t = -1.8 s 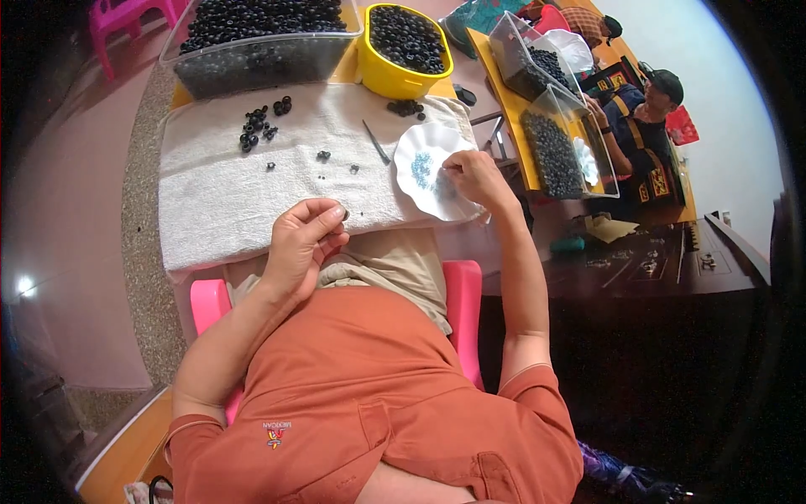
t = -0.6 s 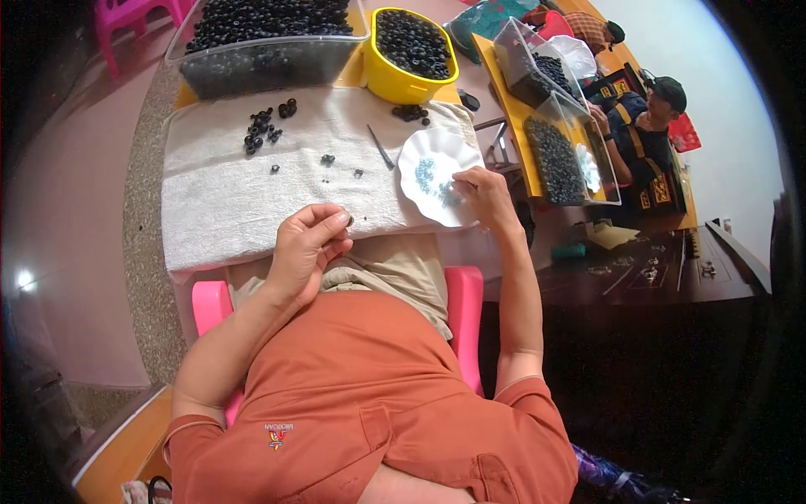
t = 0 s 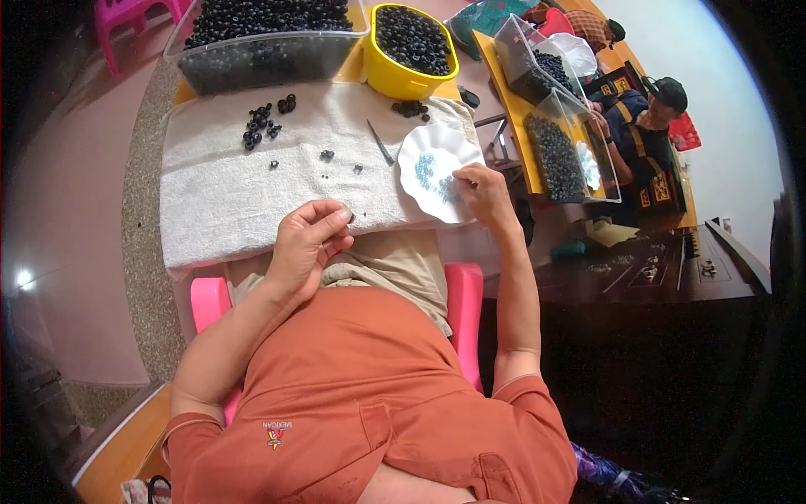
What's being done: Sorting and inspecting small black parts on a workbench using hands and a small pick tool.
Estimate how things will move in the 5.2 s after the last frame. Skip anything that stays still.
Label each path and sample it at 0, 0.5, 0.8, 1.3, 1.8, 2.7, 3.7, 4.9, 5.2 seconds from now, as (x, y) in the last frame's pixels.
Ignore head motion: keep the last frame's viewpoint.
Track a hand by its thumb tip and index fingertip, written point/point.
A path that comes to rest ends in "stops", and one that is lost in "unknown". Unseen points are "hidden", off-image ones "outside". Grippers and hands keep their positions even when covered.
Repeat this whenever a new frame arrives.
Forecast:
small black round cap: (351, 217) (353, 218) (352, 218) (352, 218) (353, 219) (354, 220) (370, 228) (355, 214) (356, 214)
left hand: (342, 213)/(343, 211) (344, 214)/(344, 212) (342, 214)/(344, 211) (343, 215)/(343, 211) (343, 214)/(343, 213) (347, 216)/(347, 212) (360, 225)/(362, 225) (345, 208)/(344, 207) (346, 209)/(345, 208)
right hand: (462, 182)/(457, 174) (458, 182)/(456, 175) (460, 183)/(456, 175) (455, 203)/(447, 203) (450, 202)/(445, 198) (443, 198)/(444, 195) (372, 235)/(374, 231) (376, 172)/(367, 165) (367, 176)/(361, 170)

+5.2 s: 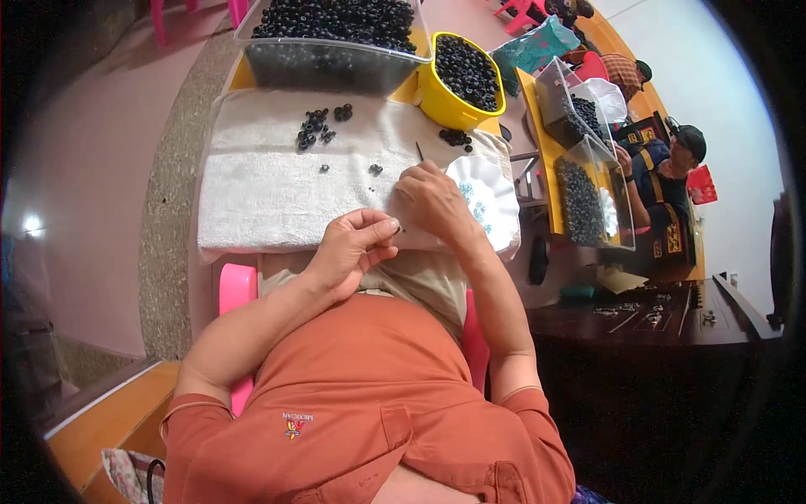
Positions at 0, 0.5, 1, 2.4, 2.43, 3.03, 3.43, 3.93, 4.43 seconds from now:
right hand: (408, 194)/(404, 188) (401, 195)/(398, 191) (399, 194)/(397, 192) (409, 224)/(404, 221) (409, 223)/(405, 221) (409, 219)/(401, 221) (396, 220)/(395, 215) (386, 227)/(395, 210) (389, 228)/(395, 209)

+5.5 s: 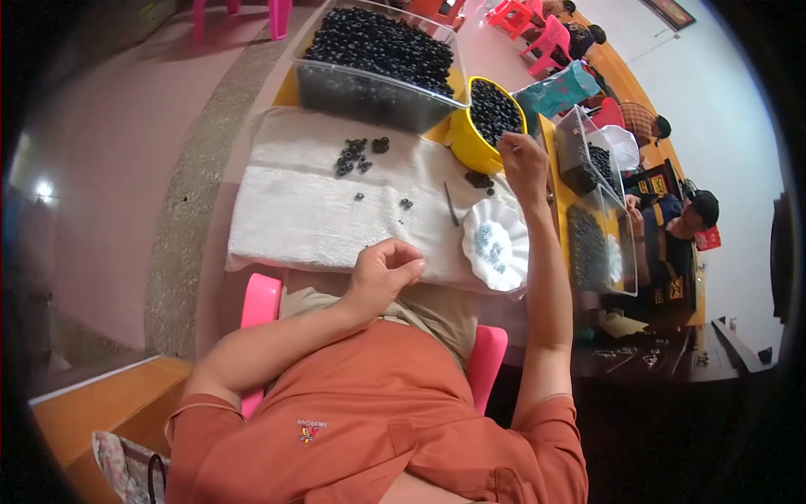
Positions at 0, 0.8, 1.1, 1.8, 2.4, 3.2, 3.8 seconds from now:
small black round cap: hidden hidden (382, 164) (400, 228) (419, 247) (416, 251) hidden
left hand: (423, 263)/(419, 260) (424, 263)/(421, 259) (422, 262)/(420, 259) (395, 229)/(396, 225) (410, 242)/(410, 240) (410, 247)/(409, 246) (411, 240)/(410, 244)
right hand: (501, 144)/(504, 136) (388, 160)/(380, 145) (390, 169)/(385, 159) (407, 215)/(404, 204) (416, 257)/(417, 237) stops

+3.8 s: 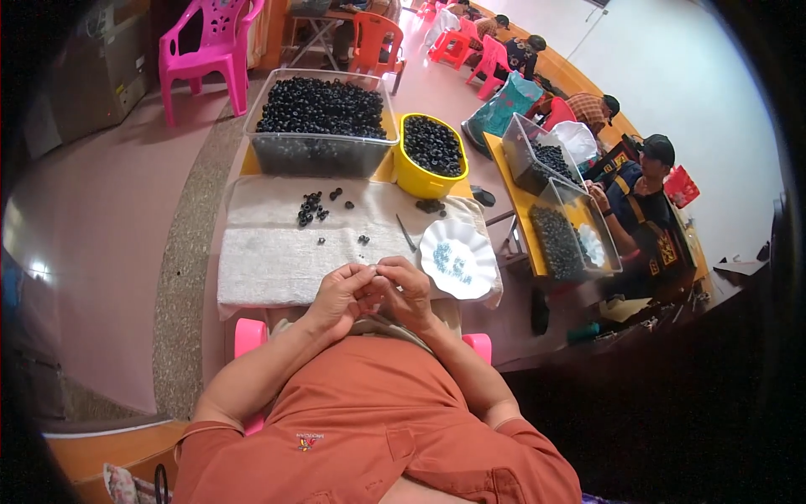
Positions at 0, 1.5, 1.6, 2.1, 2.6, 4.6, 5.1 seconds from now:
right hand: (377, 280)/(377, 268) (445, 261)/(446, 253) (463, 257)/(463, 250) stops

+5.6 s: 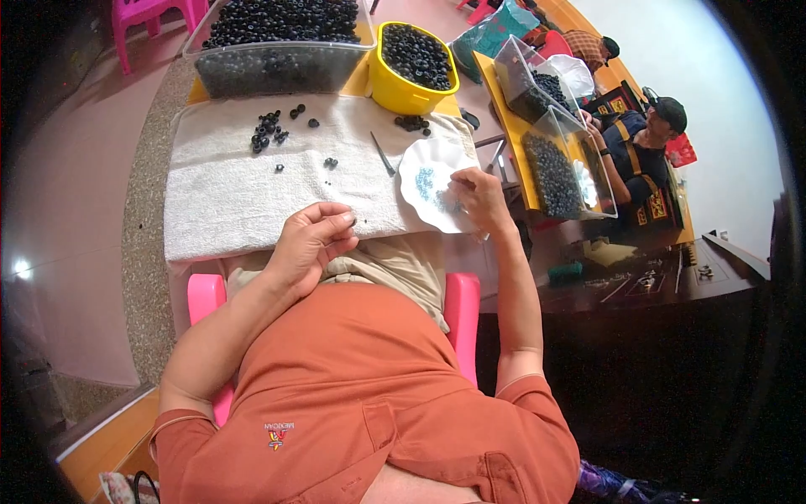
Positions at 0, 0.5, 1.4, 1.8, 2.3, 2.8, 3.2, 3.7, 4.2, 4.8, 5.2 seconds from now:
left hand: (344, 216)/(346, 211) (346, 217)/(348, 213) (344, 215)/(346, 211) (344, 215)/(346, 212) (343, 214)/(346, 212) (344, 215)/(346, 213) (345, 216)/(346, 213) (354, 219)/(356, 215) (359, 226)/(362, 220) (357, 223)/(358, 220) (350, 210)/(352, 208)
right hand: (456, 186)/(455, 176) (451, 194)/(447, 183) (450, 192)/(447, 186) (441, 202)/(437, 193) (442, 201)/(437, 196) (444, 187)/(442, 184) (449, 184)/(446, 181) (421, 206)/(415, 197) (374, 229)/(370, 227) (372, 230)/(369, 221) (371, 198)/(364, 209)

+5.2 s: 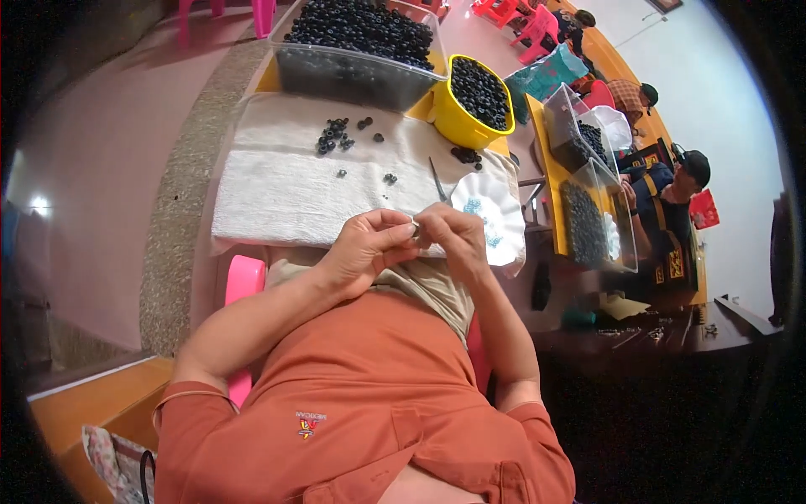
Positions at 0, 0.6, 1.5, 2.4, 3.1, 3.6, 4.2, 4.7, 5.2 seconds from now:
right hand: (427, 218)/(417, 227) (367, 153)/(360, 145) (358, 144)/(352, 136) (359, 134)/(351, 121) (361, 140)/(355, 134) (371, 146)/(368, 143) (378, 155)/(373, 150) stops

